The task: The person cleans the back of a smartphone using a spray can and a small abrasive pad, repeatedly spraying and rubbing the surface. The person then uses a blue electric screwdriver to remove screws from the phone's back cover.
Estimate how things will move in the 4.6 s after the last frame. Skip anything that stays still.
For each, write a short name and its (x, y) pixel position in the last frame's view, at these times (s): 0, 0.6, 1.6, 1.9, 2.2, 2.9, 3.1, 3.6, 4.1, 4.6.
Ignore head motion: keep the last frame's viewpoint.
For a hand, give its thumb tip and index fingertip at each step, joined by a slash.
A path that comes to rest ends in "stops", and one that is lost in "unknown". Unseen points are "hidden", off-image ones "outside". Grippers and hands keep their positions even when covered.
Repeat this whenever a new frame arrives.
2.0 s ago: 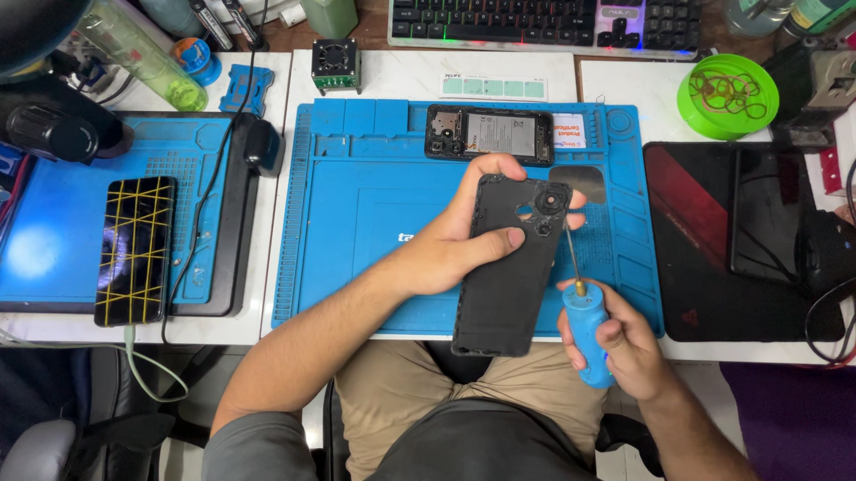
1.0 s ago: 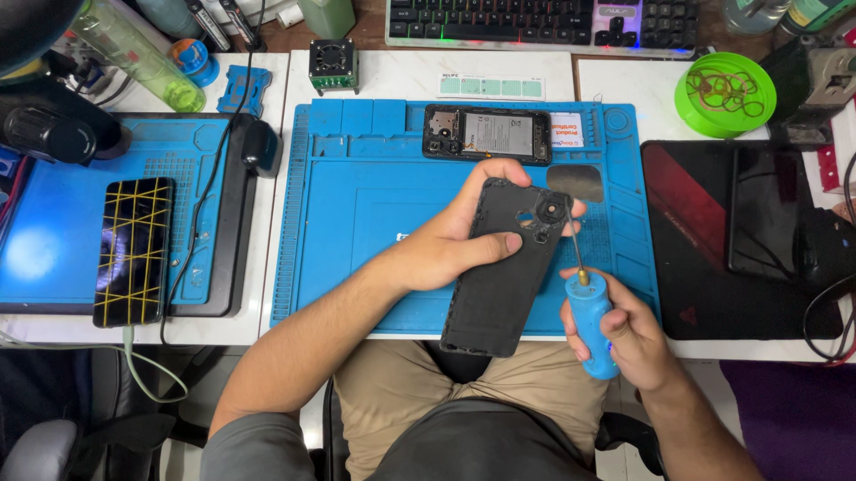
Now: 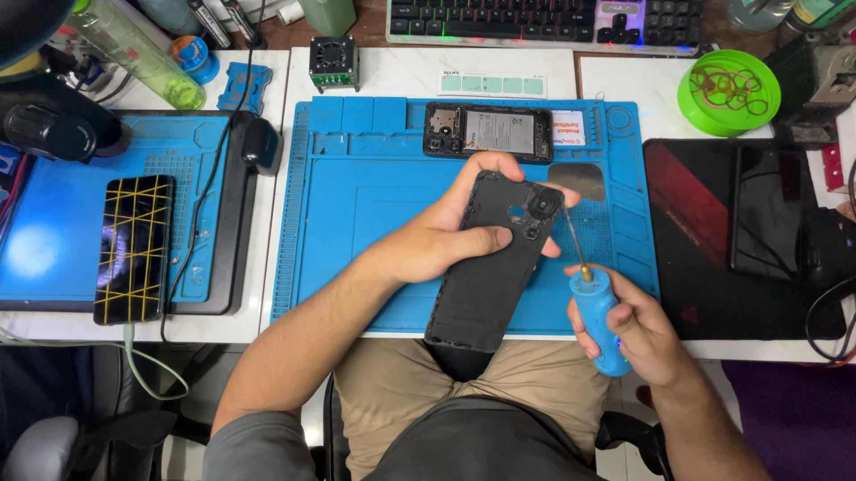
black phone back cover: (492, 262) (489, 248) (456, 267) (451, 266) stops
blue electric screwdriver: (599, 318) (599, 306) (612, 319) (612, 315) (610, 316) (612, 315) stops
left hand: (506, 240)/(522, 181) (509, 211)/(506, 168) (527, 264)/(535, 251) (508, 255)/(513, 247) (495, 255)/(499, 245) (400, 185)/(393, 187) (402, 183)/(381, 187) (357, 164)/(360, 156) (338, 155)/(340, 145) (408, 184)/(384, 151)
right hand: (623, 308)/(567, 272) (604, 281)/(566, 261) (600, 304)/(569, 280) (607, 303)/(570, 282) (604, 306)/(567, 284) (608, 296)/(563, 287) (615, 285)/(567, 285) stops

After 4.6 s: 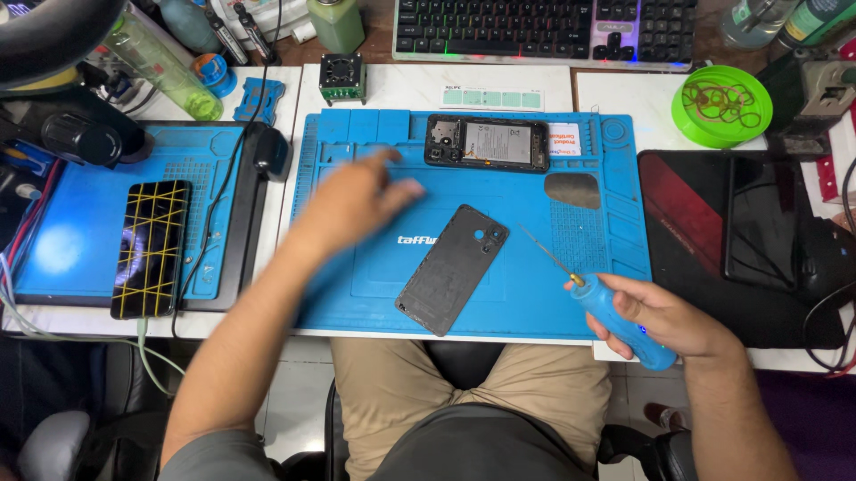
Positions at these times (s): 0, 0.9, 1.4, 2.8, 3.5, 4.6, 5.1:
black phone back cover: (452, 270) (472, 229) (468, 243) (475, 260) (477, 256) (478, 258) (473, 270)
blue electric screwdriver: (618, 319) (604, 304) (583, 321) (603, 299) (612, 301) (600, 299) (600, 289)
left hand: (416, 192)/(394, 161) (469, 192)/(495, 137) (473, 196)/(501, 162) (488, 235)/(524, 188) (483, 230)/(518, 181) (492, 241)/(532, 181) (491, 251)/(536, 204)
right hand: (621, 290)/(573, 293) (619, 276)/(569, 265) (591, 300)/(548, 280) (594, 298)/(570, 264) (610, 299)/(583, 262) (608, 293)/(572, 258) (595, 288)/(569, 256)

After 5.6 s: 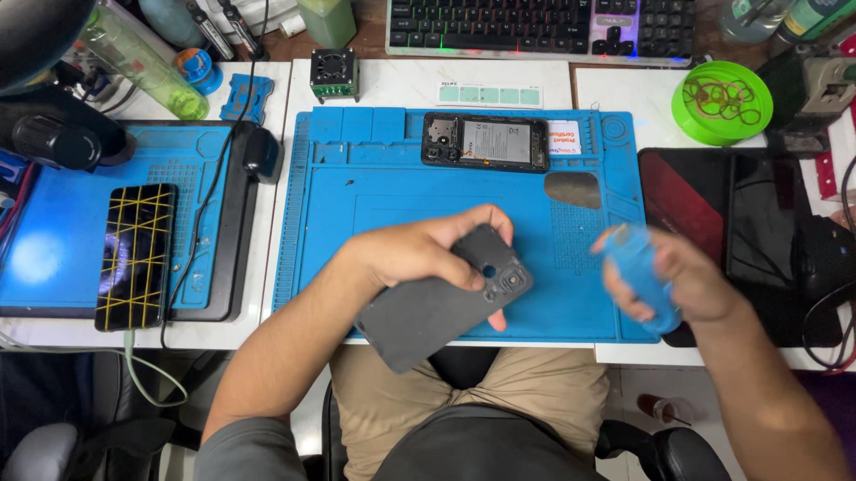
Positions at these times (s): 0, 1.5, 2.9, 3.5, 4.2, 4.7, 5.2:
black phone back cover: (441, 302) (412, 203) (427, 220) (437, 214) (441, 206) (438, 197) (457, 202)
blue electric screwdriver: (638, 277) (577, 370) (562, 342) (579, 328) (588, 323) (600, 314) (596, 306)
left hand: (479, 287)/(509, 249) (445, 200)/(422, 135) (458, 221)/(453, 165) (466, 220)/(470, 163) (475, 220)/(491, 166) (471, 217)/(493, 169) (489, 224)/(515, 179)
right hand: (667, 257)/(602, 245) (593, 356)/(542, 317) (575, 328)/(530, 297) (587, 313)/(544, 282) (592, 314)/(554, 278) (596, 310)/(563, 271) (592, 306)/(561, 267)

